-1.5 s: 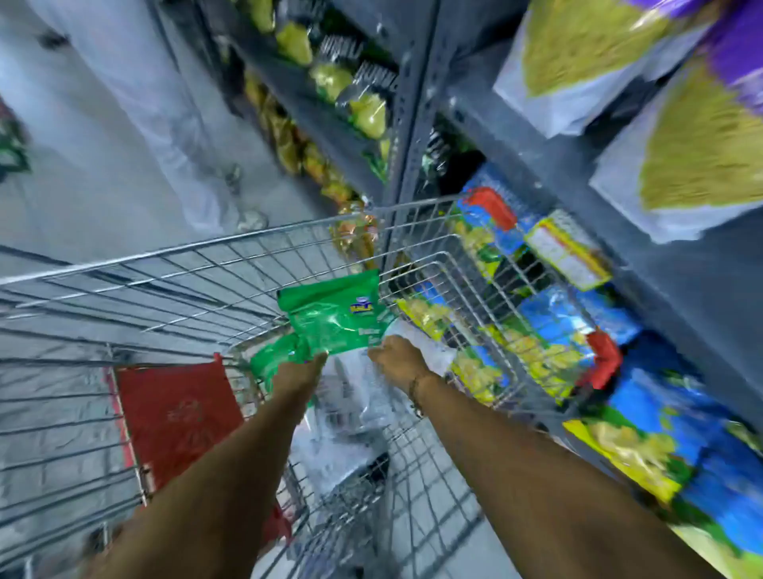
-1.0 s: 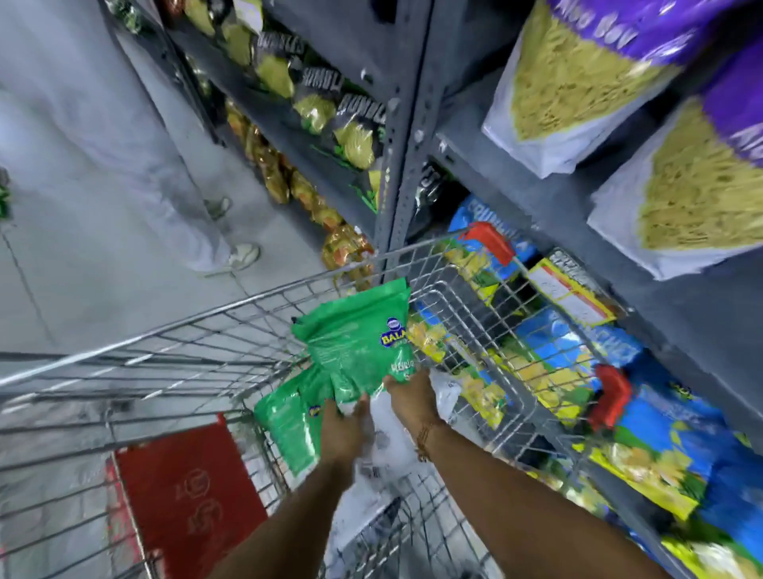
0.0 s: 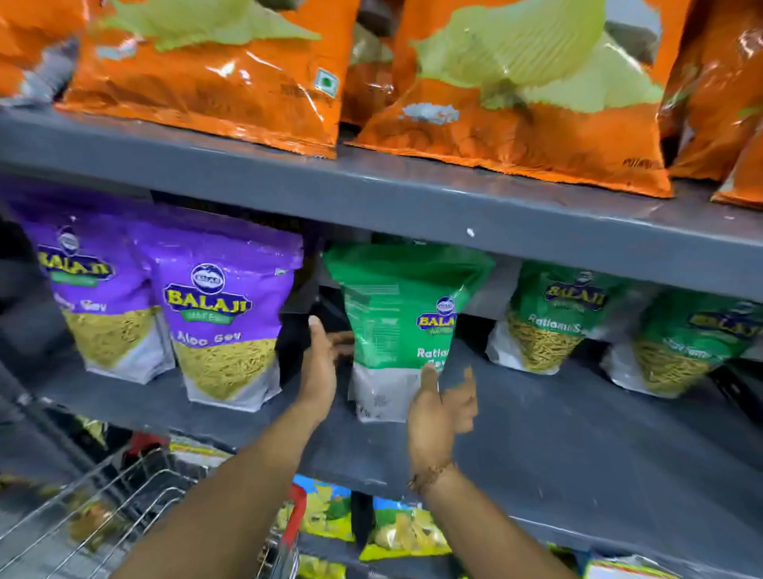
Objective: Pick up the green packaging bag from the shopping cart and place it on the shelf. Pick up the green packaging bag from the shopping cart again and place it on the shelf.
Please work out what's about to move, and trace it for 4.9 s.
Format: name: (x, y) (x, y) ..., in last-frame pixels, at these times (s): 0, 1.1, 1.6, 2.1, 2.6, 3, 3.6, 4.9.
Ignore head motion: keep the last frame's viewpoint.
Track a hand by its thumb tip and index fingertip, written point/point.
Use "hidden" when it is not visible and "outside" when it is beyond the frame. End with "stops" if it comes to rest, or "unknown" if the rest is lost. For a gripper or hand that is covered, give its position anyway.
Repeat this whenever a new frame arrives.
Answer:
green Balaji Ratlami Sev bag: (399, 328) (422, 342) stops
green Balaji Ratlami Sev bag: outside outside outside outside (381, 549) (636, 412) (647, 389) (604, 380)
left hand: (332, 310)/(366, 328) (158, 487)/(169, 529) unknown
right hand: (429, 364)/(451, 371) (222, 465)/(212, 485) unknown

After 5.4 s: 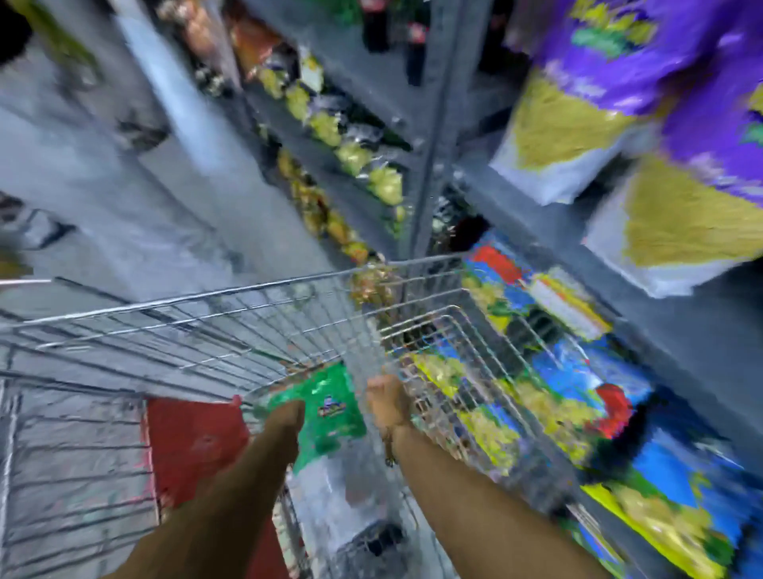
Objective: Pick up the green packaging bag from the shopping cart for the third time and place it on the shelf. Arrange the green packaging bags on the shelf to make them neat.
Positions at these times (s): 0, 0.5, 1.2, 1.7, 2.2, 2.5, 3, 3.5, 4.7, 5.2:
green Balaji Ratlami Sev bag: (330, 442) (333, 436) outside hidden hidden hidden hidden hidden hidden hidden
left hand: (307, 405)/(314, 402) (319, 438)/(323, 450) outside unknown
right hand: (362, 394)/(364, 391) (350, 448)/(362, 438) outside unknown

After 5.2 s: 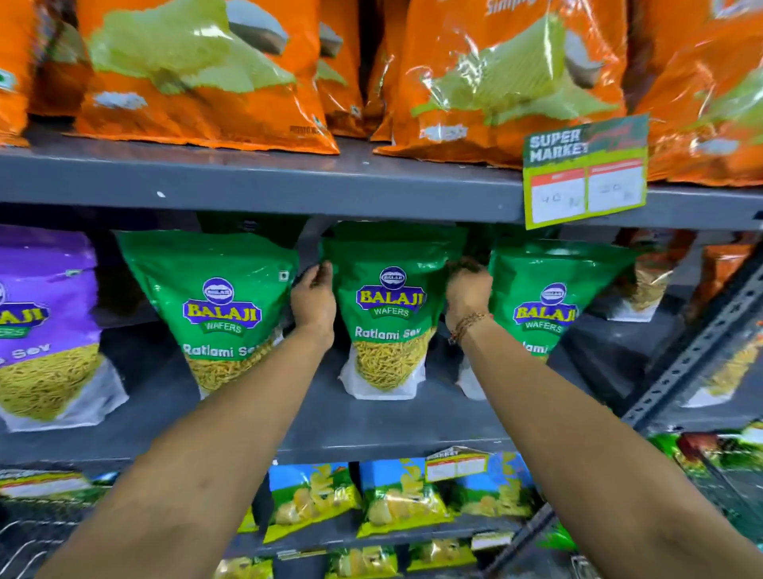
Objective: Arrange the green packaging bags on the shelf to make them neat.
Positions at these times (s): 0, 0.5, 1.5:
left hand: (329, 264)/(332, 264) (379, 334)/(363, 329) (504, 288)/(484, 281)
right hand: (450, 270)/(446, 266) (430, 315)/(415, 337) (603, 285)/(578, 288)

